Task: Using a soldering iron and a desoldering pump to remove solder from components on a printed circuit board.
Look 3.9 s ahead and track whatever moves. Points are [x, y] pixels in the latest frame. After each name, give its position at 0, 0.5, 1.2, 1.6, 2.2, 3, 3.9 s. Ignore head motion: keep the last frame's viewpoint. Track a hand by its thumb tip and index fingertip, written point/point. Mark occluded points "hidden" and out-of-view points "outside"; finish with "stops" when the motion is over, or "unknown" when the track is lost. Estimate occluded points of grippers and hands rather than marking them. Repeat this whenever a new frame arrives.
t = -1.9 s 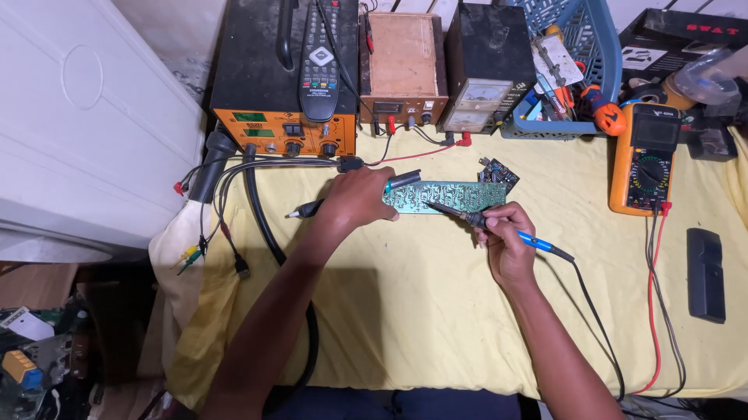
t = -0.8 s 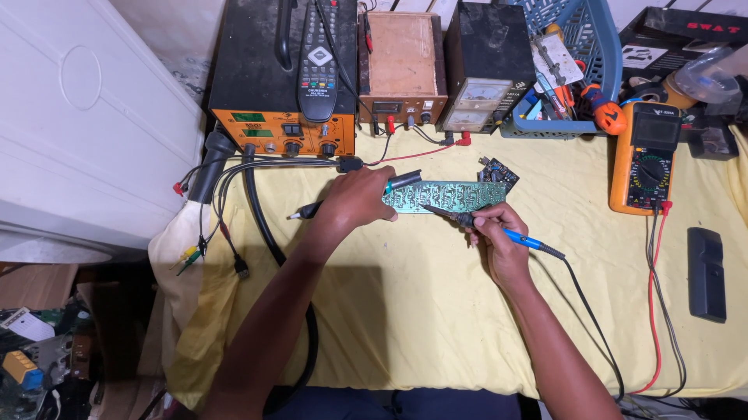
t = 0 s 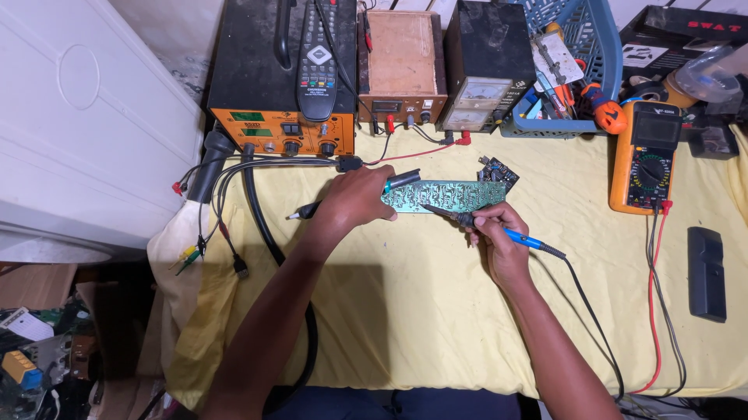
blue-handled soldering iron: [490, 228] [490, 228] [488, 227] [488, 227] [492, 228] [504, 223] [517, 219]
black and teal desoldering pump: [356, 196] [397, 152] [389, 146] [393, 147] [405, 153] [47, 137] [359, 189]
left hand: [388, 216]/[392, 179] [412, 147]/[412, 130] [399, 140]/[397, 116] [404, 143]/[402, 122] [418, 150]/[419, 133] [18, 127]/[42, 116] [385, 213]/[387, 177]
right hand: [477, 220]/[476, 216] [477, 219]/[477, 216] [477, 219]/[475, 215] [477, 219]/[475, 215] [481, 220]/[480, 216] [501, 215]/[501, 214] [523, 211]/[517, 207]

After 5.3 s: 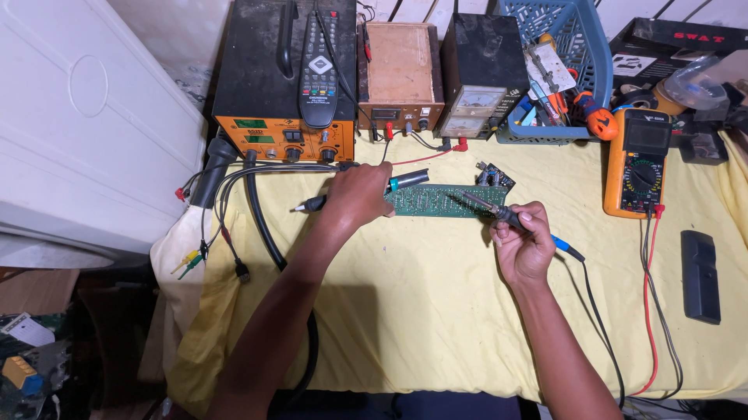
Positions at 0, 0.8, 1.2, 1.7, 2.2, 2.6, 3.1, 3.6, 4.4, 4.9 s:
blue-handled soldering iron: [518, 222] [529, 222] [548, 221] [546, 222] [552, 220] [547, 220] [519, 226] [494, 234] [480, 235] [478, 235]
black and teal desoldering pump: [362, 192] [364, 182] [362, 198] [359, 219] [358, 204] [364, 185] [369, 201] stops
long green circuit board: [434, 201] [427, 200] [434, 210] [428, 222] [432, 213] [431, 199] [432, 205] [429, 212] stops
left hand: [385, 210]/[386, 183] [383, 190]/[389, 175] [381, 205]/[385, 192] [376, 224]/[377, 212] [379, 209]/[375, 213] [384, 185]/[380, 191] [393, 229]/[397, 193] stops
right hand: [524, 216]/[517, 211] [533, 217]/[527, 212] [556, 218]/[549, 212] [555, 217]/[547, 211] [563, 216]/[555, 210] [557, 216]/[549, 211] [521, 221]/[517, 215] [484, 229]/[483, 223] [470, 229]/[470, 221] [468, 228]/[468, 221]

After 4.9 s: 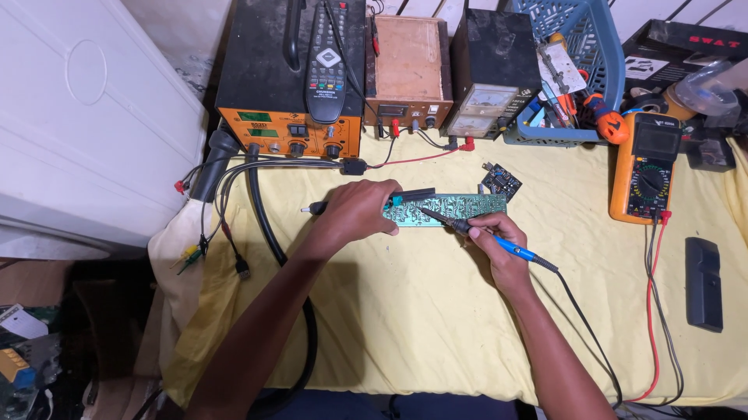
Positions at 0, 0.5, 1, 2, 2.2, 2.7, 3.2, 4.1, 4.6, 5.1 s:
black and teal desoldering pump: [369, 202] [370, 202] [370, 201] [373, 198] [374, 198] [374, 197] [374, 198] [371, 197] [372, 194] [387, 118]
left hand: [393, 233]/[397, 195] [393, 233]/[397, 195] [392, 234]/[397, 196] [389, 225]/[398, 189] [389, 224]/[401, 189] [389, 223]/[400, 188] [390, 223]/[401, 188] [391, 222]/[400, 185] [394, 219]/[401, 183] [401, 118]/[401, 92]

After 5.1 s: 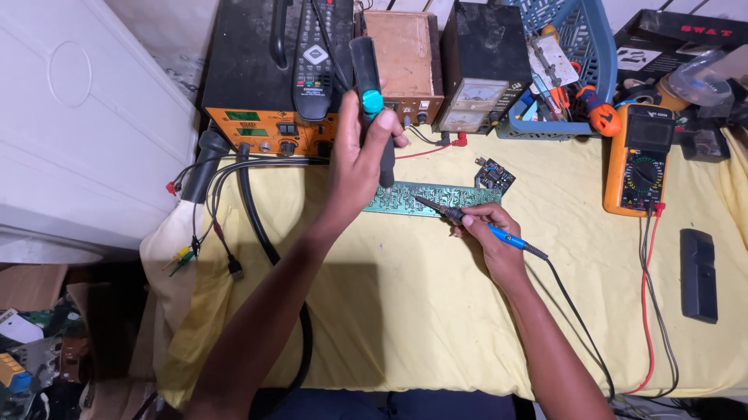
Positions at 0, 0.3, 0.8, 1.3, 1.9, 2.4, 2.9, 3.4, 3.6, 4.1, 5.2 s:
blue-handled soldering iron: [478, 224] [476, 224] [476, 223] [477, 225] [478, 226] [491, 219] [491, 219] [495, 217] [499, 218] [496, 222] [482, 224]
black and teal desoldering pump: [374, 114] [374, 126] [379, 137] [381, 139] [390, 147] [176, 87] outside [347, 194] [352, 195] stops
left hand: [387, 114]/[388, 88] [379, 123]/[383, 105] [384, 139]/[389, 119] [388, 141]/[391, 118] [397, 150]/[403, 130] [176, 104]/[195, 94] outside/[12, 61] [381, 210]/[379, 171] [381, 214]/[380, 181] [384, 214]/[381, 183] [388, 214]/[382, 181]
right hand: [465, 217]/[464, 210] [464, 217]/[462, 210] [465, 217]/[463, 210] [465, 217]/[464, 210] [465, 217]/[465, 210] [486, 213]/[486, 212] [488, 213]/[487, 210] [498, 212]/[491, 205] [499, 212]/[494, 206] [495, 215]/[491, 208] [468, 218]/[466, 211]

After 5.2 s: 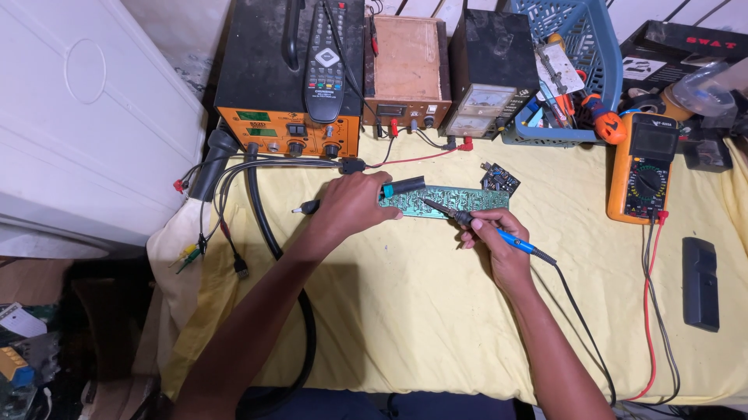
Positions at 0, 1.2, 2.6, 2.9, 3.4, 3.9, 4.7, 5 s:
blue-handled soldering iron: [487, 229] [486, 228] [485, 227] [485, 227] [487, 228] [495, 223] [507, 220] [507, 221]
black and teal desoldering pump: [361, 196] [364, 192] [399, 148] [400, 148] [402, 152] [71, 93] [357, 201] [361, 199]
left hand: [394, 216]/[389, 183] [397, 212]/[396, 172] [410, 149]/[410, 128] [411, 150]/[413, 134] [412, 149]/[412, 133] outside/[84, 74] [387, 220]/[386, 186] [386, 218]/[385, 186]
right hand: [473, 222]/[472, 215] [473, 222]/[472, 215] [472, 221]/[470, 215] [472, 221]/[470, 214] [475, 222]/[472, 214] [492, 217]/[490, 213] [510, 215]/[502, 208] [509, 215]/[503, 209]

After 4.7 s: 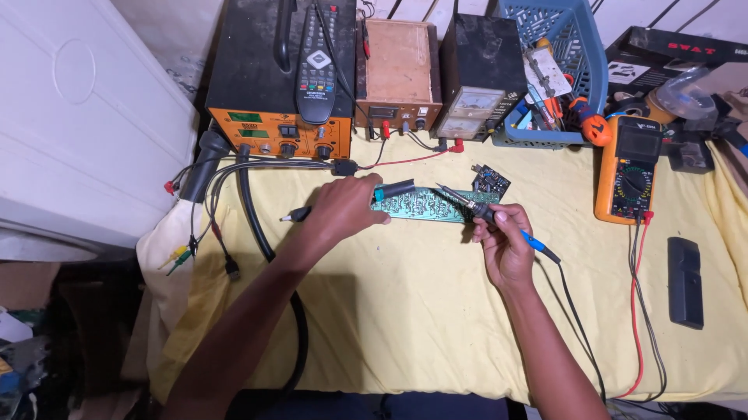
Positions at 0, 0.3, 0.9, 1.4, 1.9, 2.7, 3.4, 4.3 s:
blue-handled soldering iron: [498, 220] [498, 222] [495, 225] [483, 227] [477, 229] stops
black and teal desoldering pump: [349, 202] [354, 201] [353, 200] [350, 201] [350, 201] [349, 201] [379, 165] [378, 150]
left hand: [380, 221]/[378, 187] [379, 219]/[378, 187] [379, 220]/[378, 187] [380, 219]/[377, 184] [380, 217]/[377, 183] [380, 218]/[378, 184] [391, 172]/[388, 134] [386, 152]/[385, 123]
right hand: [500, 215]/[493, 209] [499, 216]/[494, 210] [496, 219]/[491, 213] [475, 223]/[473, 215] [464, 223]/[463, 216] stops

